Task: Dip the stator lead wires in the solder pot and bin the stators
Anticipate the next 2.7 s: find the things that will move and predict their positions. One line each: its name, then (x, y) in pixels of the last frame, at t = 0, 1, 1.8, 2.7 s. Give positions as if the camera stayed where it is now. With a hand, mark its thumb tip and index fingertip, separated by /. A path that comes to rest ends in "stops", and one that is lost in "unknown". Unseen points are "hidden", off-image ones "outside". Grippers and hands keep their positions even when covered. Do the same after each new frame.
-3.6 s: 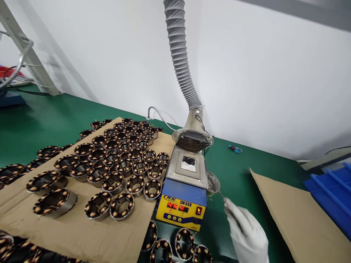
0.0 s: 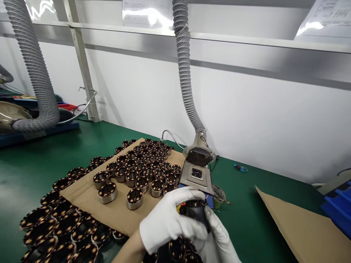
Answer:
copper-wound stator: (195, 214) (203, 212) (200, 218) (193, 219)
right hand: (206, 210)/(197, 206) (215, 200)/(196, 198) (182, 221)/(201, 200) (184, 219)/(201, 207)

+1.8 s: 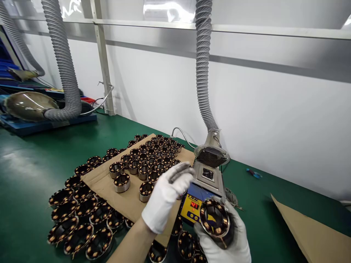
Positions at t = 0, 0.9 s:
left hand: (198, 185)/(198, 173) (203, 201)/(203, 185)
right hand: (197, 220)/(216, 202) (199, 219)/(219, 210)

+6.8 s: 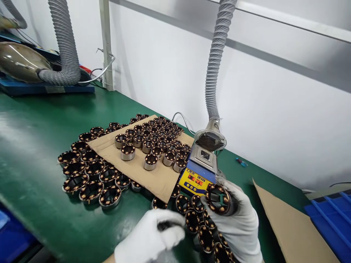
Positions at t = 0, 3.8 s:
copper-wound stator: (220, 199) (223, 153)
right hand: (207, 198)/(222, 182) (225, 145)/(224, 147)

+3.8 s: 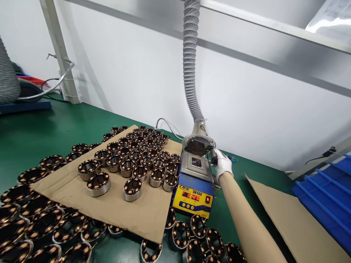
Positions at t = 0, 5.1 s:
copper-wound stator: (214, 157) (132, 189)

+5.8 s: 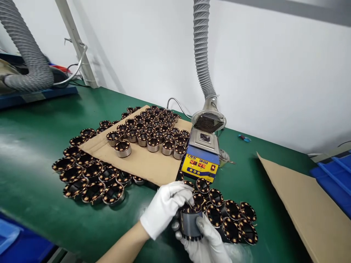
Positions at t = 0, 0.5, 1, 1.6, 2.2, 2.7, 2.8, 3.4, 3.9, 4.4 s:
copper-wound stator: (191, 221) (194, 222) (195, 223) (193, 219) (202, 221) (190, 224) (186, 226) (195, 231) (190, 229) (197, 229)
left hand: (183, 194)/(190, 203) (188, 192)/(193, 196) (180, 181)/(181, 177) (199, 203)/(200, 188) (197, 258)/(204, 201) (192, 208)/(194, 189) (191, 209)/(196, 203) (173, 186)/(176, 174) (186, 208)/(183, 197) (177, 191)/(177, 182)
right hand: (199, 217)/(190, 210) (206, 216)/(189, 211) (207, 219)/(192, 208) (207, 219)/(198, 212) (213, 207)/(191, 209) unknown

